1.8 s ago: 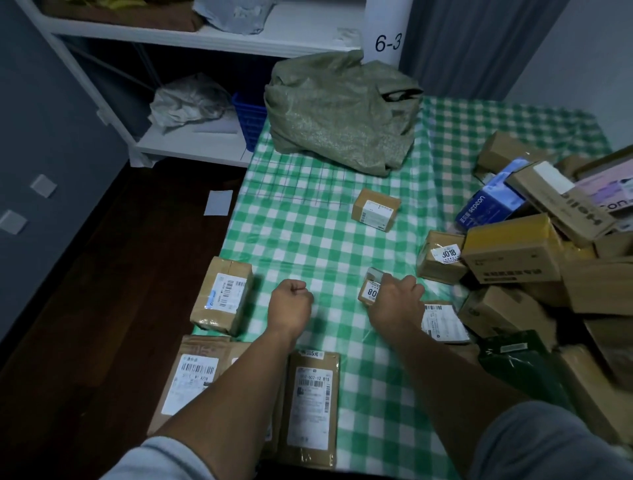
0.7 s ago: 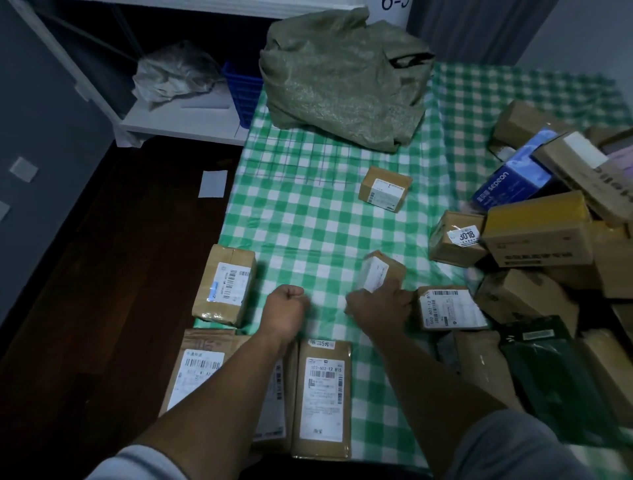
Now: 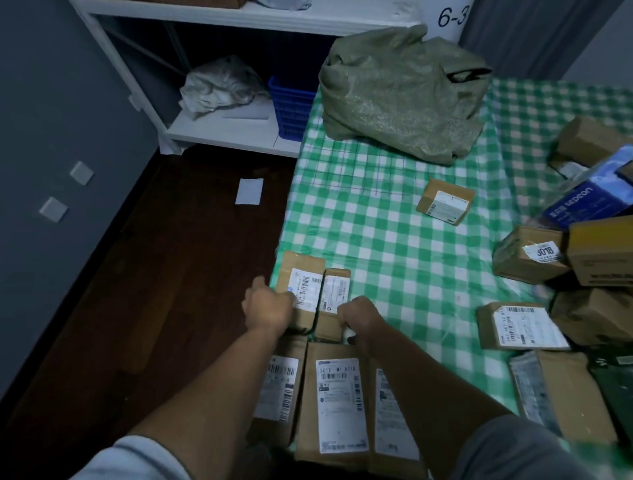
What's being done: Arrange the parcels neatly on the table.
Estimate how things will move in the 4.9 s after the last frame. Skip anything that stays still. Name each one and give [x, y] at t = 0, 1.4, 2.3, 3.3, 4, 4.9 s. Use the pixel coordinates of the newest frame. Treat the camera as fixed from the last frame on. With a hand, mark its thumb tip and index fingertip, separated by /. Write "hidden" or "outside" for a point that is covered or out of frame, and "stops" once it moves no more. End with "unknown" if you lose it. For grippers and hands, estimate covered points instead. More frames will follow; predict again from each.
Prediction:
cardboard box with large blue-marked label: [562, 394] [562, 394] [561, 403] [531, 379] [384, 304] [375, 305]
left hand: [288, 298]/[264, 283] [336, 274]/[318, 250] [520, 350]/[486, 324] [495, 346]/[465, 322] [340, 297]/[342, 289] [334, 309]/[343, 303]
right hand: [334, 319]/[343, 313] [390, 300]/[396, 305] [544, 378]/[568, 351] [547, 349]/[537, 345] [394, 296]/[403, 298] [350, 324]/[402, 299]

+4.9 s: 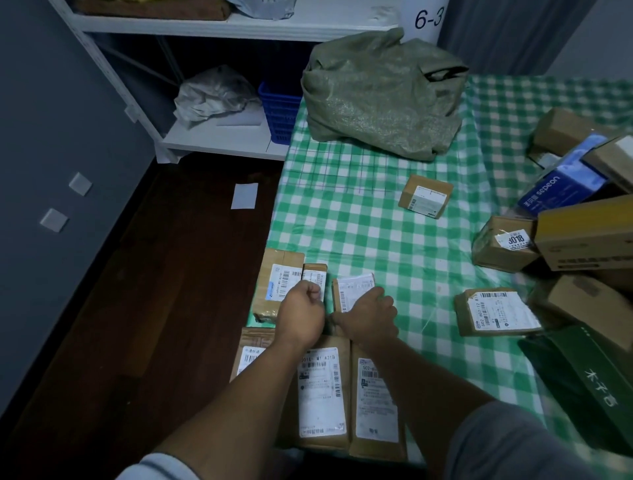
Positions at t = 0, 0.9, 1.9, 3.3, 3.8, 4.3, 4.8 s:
cardboard box with large blue-marked label: [355, 297] [379, 295] [341, 300] stops
worn cardboard box with white label: [497, 312] [497, 312] [497, 312] [490, 312] [430, 291] [392, 305] [386, 307]
left hand: [312, 300]/[320, 294] [311, 310]/[317, 309] [310, 321]/[314, 317] [421, 316]/[421, 318] [391, 311]/[394, 308] [349, 313]/[350, 306] [374, 307]/[375, 298]
right hand: [331, 315]/[382, 290] [356, 286]/[411, 278] [326, 298]/[360, 274] [474, 330]/[486, 280] [417, 288]/[451, 272] [375, 293]/[418, 292] [411, 302]/[427, 304]

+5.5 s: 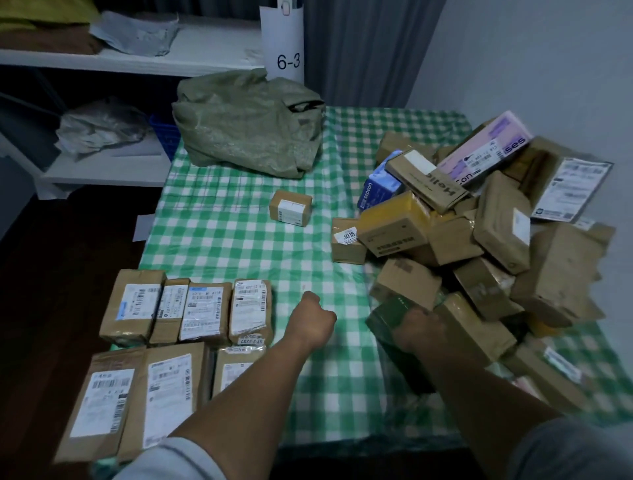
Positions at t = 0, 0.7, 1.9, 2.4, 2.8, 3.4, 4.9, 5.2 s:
dark green box: [401, 336] [400, 357] [356, 368] [357, 364] [340, 359] [293, 389] stops
left hand: [329, 316]/[320, 301] [350, 344]/[341, 339] [320, 349]/[315, 329] [297, 364]/[296, 351] [281, 346]/[281, 338] [227, 361]/[236, 352] [282, 353]/[284, 347] [343, 326]/[337, 315]
right hand: [396, 328]/[420, 318] [389, 335]/[403, 339] [378, 359]/[362, 321] [362, 373]/[338, 336] [321, 366]/[348, 339] [275, 376]/[333, 356] [323, 377]/[338, 369] [377, 346]/[387, 340]

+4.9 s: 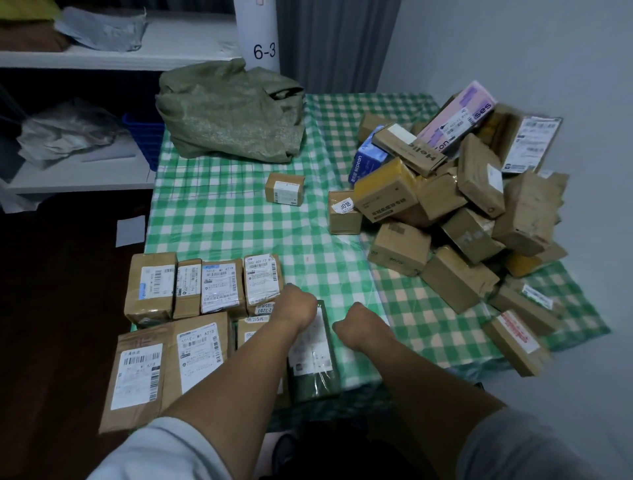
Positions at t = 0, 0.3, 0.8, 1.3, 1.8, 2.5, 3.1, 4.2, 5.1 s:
flat cardboard box with small white label: [481, 175] [481, 175] [481, 175] [484, 173] [480, 172] [418, 232] [410, 239] [382, 299] [378, 344]
oblong cardboard box with orange-logo label: [527, 213] [527, 213] [532, 205] [504, 214] [505, 204] [460, 259] [456, 260] [427, 296] [400, 320]
left hand: [303, 304]/[303, 301] [356, 273]/[348, 265] [472, 215]/[459, 216] [484, 177]/[469, 181] [469, 183]/[470, 185] [400, 251]/[409, 254] [392, 270]/[399, 265] [363, 347]/[377, 335] [390, 386]/[400, 377]
right hand: [341, 323]/[352, 317] [386, 289]/[393, 285] [513, 185]/[549, 171] [509, 192]/[547, 186] [514, 182]/[553, 175] [463, 247]/[503, 232] [456, 259]/[487, 232] [433, 288]/[439, 271] [402, 324]/[411, 297]

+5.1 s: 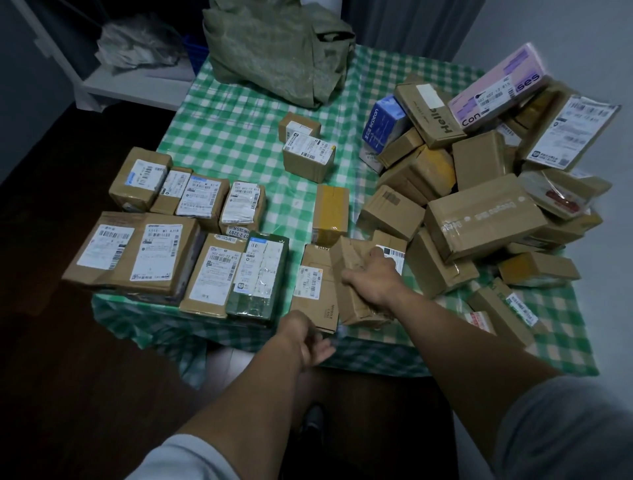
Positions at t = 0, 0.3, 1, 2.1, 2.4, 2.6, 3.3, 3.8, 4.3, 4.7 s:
flat cardboard box with small white label: [315, 288] [308, 271] [318, 286] [302, 291] [304, 296] stops
oblong cardboard box with orange-logo label: [356, 281] [340, 275] [278, 232] [249, 207] [259, 205] [264, 197] [277, 190] [285, 187] [320, 231] [335, 271]
left hand: [311, 328]/[326, 325] [318, 280]/[329, 296] [269, 224]/[283, 231] [257, 201]/[249, 217] [279, 206]/[245, 213] [288, 202]/[255, 210] [259, 201]/[266, 181] [280, 187]/[286, 196] [312, 224]/[314, 233] [318, 259]/[318, 264]
right hand: [341, 274]/[367, 257] [333, 263]/[348, 250] [322, 279]/[334, 272] [279, 299]/[326, 280] [303, 251]/[311, 249] [272, 226]/[281, 219] [280, 173]/[298, 148] [300, 153]/[318, 156] [324, 232]/[327, 230] [338, 277]/[340, 281]

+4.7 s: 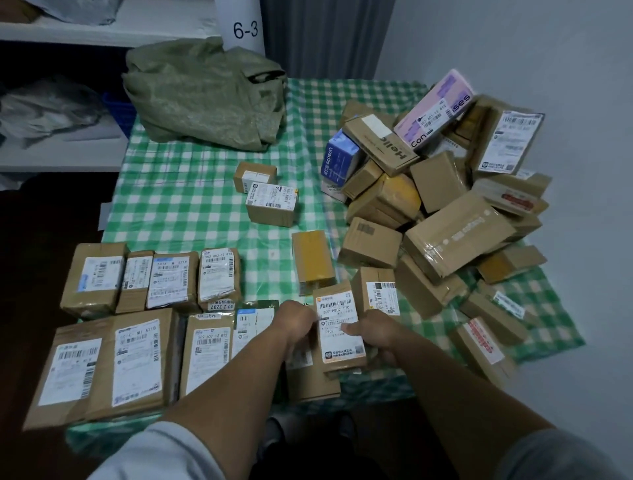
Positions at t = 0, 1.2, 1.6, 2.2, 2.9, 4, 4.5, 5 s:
oblong cardboard box with orange-logo label: [338, 327] [355, 343] [358, 347] stops
cardboard box with yellow tape: [313, 259] [313, 259] [313, 259] [312, 250] [303, 241] [260, 269] stops
left hand: [318, 319]/[318, 323] [336, 337]/[343, 336] [327, 314]/[320, 311] [269, 296]/[270, 288] [259, 270]/[259, 264] [240, 280]/[236, 272] [260, 263]/[264, 260] [315, 264]/[314, 257]
right hand: [342, 330]/[343, 332] [374, 340]/[368, 338] [359, 308]/[360, 309] [293, 274]/[332, 253] [312, 237]/[322, 242] [269, 287]/[273, 288] [308, 272]/[311, 277] [366, 277]/[398, 261]

